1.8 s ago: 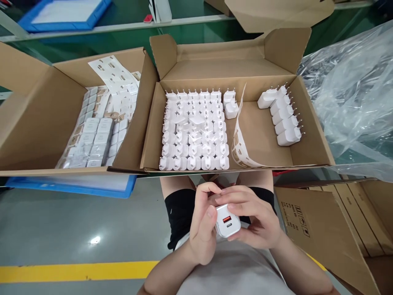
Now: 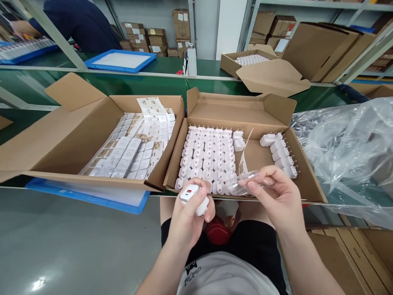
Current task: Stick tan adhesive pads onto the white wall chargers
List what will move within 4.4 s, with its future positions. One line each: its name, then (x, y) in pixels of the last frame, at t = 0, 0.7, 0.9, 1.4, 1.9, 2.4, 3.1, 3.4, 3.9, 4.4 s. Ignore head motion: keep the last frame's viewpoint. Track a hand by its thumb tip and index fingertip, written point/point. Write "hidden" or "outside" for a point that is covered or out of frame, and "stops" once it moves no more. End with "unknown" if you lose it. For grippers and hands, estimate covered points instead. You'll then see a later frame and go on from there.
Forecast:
white wall charger: (193, 197) (227, 201) (231, 193) (255, 177) (258, 172) (255, 172) (252, 174) (251, 174) (256, 183) (258, 188)
white backing sheet of tan pads: (243, 160) (249, 166) (260, 163) (277, 161) (272, 151) (271, 157) (276, 162) (277, 162) (281, 155) (279, 156)
clear plastic film strip: (241, 181) (237, 149) stops
left hand: (211, 187)/(206, 194) (255, 204)/(244, 197) (258, 194)/(238, 170) (276, 166)/(272, 166) (284, 167)/(275, 157) (293, 174)/(269, 157) (277, 181)/(265, 157) (278, 183)/(259, 158) (283, 192)/(278, 157) (277, 197)/(286, 168)
right hand: (246, 181)/(256, 184) (257, 183)/(253, 175) (272, 170)/(270, 165) (297, 168)/(287, 166) (278, 164)/(274, 155) (280, 161)/(273, 160) (283, 169)/(281, 166) (286, 169)/(284, 168) (289, 170)/(289, 172) (293, 174)/(290, 177)

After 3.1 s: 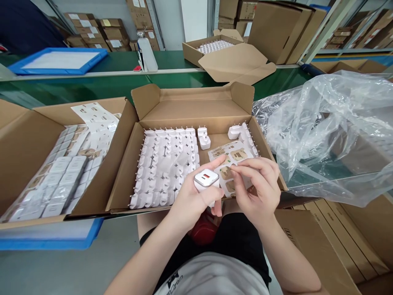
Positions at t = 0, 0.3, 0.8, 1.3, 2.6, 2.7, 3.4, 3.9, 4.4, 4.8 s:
white wall charger: (207, 182) (207, 182) (205, 195) (202, 204) (204, 191) (206, 193) (201, 193) (198, 196) (203, 209) (195, 190)
white backing sheet of tan pads: (230, 164) (232, 164) (231, 157) (228, 160) (222, 156) (222, 158) (231, 168) (231, 169) (227, 174) (228, 168)
tan adhesive pad: hidden hidden hidden hidden hidden hidden hidden (237, 185) (244, 178) (265, 164)
left hand: (226, 189)/(224, 158) (226, 192)/(221, 159) (230, 203)/(231, 160) (224, 210)/(232, 174) (226, 203)/(231, 175) (227, 203)/(232, 176) (224, 203)/(227, 164) (222, 206)/(228, 184) (223, 221)/(237, 190) (214, 190)/(213, 175)
right hand: (238, 170)/(231, 170) (239, 171)/(233, 173) (241, 173)/(237, 177) (244, 177)/(237, 184) (241, 180)/(233, 188) (241, 181)/(232, 187) (239, 179)/(234, 184) (242, 180)/(240, 189) (244, 178)/(246, 181) (268, 162)/(273, 164)

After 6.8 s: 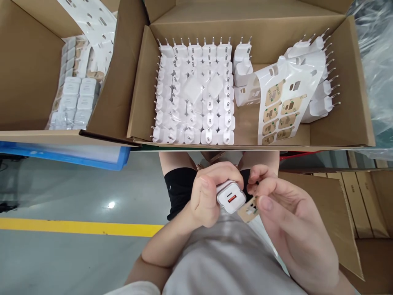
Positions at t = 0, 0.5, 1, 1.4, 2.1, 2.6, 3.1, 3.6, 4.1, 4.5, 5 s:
tan adhesive pad: (249, 211) (235, 198) (236, 198) (237, 201) (239, 201) (243, 205) (241, 203) (241, 202) (240, 201) stops
left hand: (206, 173)/(241, 201) (213, 167)/(245, 198) (215, 167)/(245, 199) (211, 172)/(245, 199) (214, 173)/(248, 198) (214, 171)/(249, 200) (216, 174)/(249, 201) (217, 173)/(249, 202) (217, 173)/(248, 200) (219, 175)/(248, 201) (221, 179)/(249, 201)
right hand: (257, 200)/(259, 209) (243, 188)/(247, 206) (241, 188)/(247, 204) (245, 189)/(250, 207) (244, 189)/(250, 207) (249, 191)/(253, 208) (247, 192)/(252, 210) (243, 192)/(251, 207) (241, 193)/(250, 208) (239, 192)/(250, 206) (238, 192)/(248, 206)

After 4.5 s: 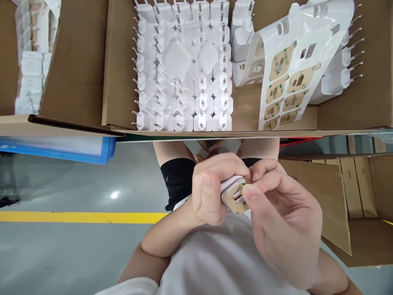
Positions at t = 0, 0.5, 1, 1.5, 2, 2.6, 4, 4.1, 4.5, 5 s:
white wall charger: (233, 192) (234, 191) (235, 189) (239, 189) (238, 190) (235, 190) (246, 202) (246, 202) (233, 205) (240, 211)
tan adhesive pad: (236, 197) (235, 196) (235, 195) (240, 193) (239, 194) (238, 193) (248, 206) (248, 205) (233, 207) (240, 216)
left hand: (210, 169)/(246, 196) (212, 175)/(248, 196) (217, 180)/(248, 195) (265, 210)/(252, 195) (263, 205)/(254, 197) (255, 199)/(252, 197) (259, 201)/(255, 208) (258, 202)/(254, 209) (243, 203)/(246, 218) (241, 221)/(258, 183)

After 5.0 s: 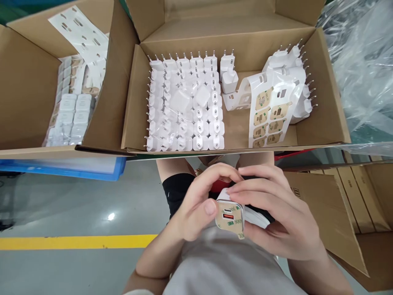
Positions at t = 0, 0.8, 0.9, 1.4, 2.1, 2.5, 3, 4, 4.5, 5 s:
white wall charger: (230, 213) (228, 209) (229, 209) (234, 210) (232, 204) (236, 198) (229, 192) (238, 206) (236, 206) (235, 208)
tan adhesive pad: (230, 217) (226, 210) (227, 210) (234, 211) (232, 204) (236, 198) (233, 191) (242, 205) (240, 205) (238, 207)
left hand: (224, 213)/(244, 191) (246, 204)/(253, 187) (247, 206)/(253, 186) (249, 243)/(250, 182) (256, 221)/(256, 185) (250, 245)/(243, 173) (233, 224)/(241, 179) (239, 231)/(249, 199) (240, 231)/(245, 210) (242, 227)/(245, 210)
right hand: (237, 210)/(229, 203) (240, 206)/(229, 202) (240, 206)/(230, 202) (240, 214)/(234, 198) (238, 208)/(229, 194) (231, 206)/(239, 189) (242, 213)/(233, 209) (242, 217)/(249, 230) (239, 218)/(245, 227) (241, 216)/(245, 232)

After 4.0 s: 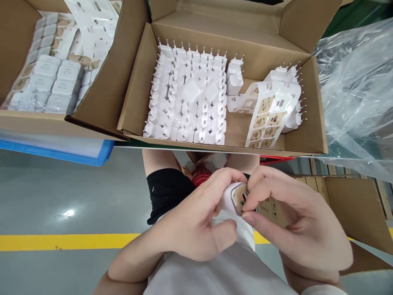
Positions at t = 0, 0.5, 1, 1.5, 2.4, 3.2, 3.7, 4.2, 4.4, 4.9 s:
tan adhesive pad: (240, 197) (239, 198) (237, 199) (234, 201) stops
left hand: (236, 222)/(247, 193) (238, 220)/(243, 202) (240, 218)/(243, 203) (240, 222)/(242, 206) (245, 217)/(247, 198) (246, 219)/(249, 198) (243, 223)/(247, 201) (236, 227)/(241, 202) (236, 222)/(239, 198) (242, 225)/(241, 199)
right hand: (241, 207)/(250, 218) (238, 209)/(246, 216) (240, 207)/(245, 221) (246, 211)/(247, 225) (244, 205)/(251, 227) (243, 209)/(249, 229) (245, 208)/(250, 230) (248, 209)/(254, 226) (248, 207)/(251, 224) (246, 208)/(248, 222)

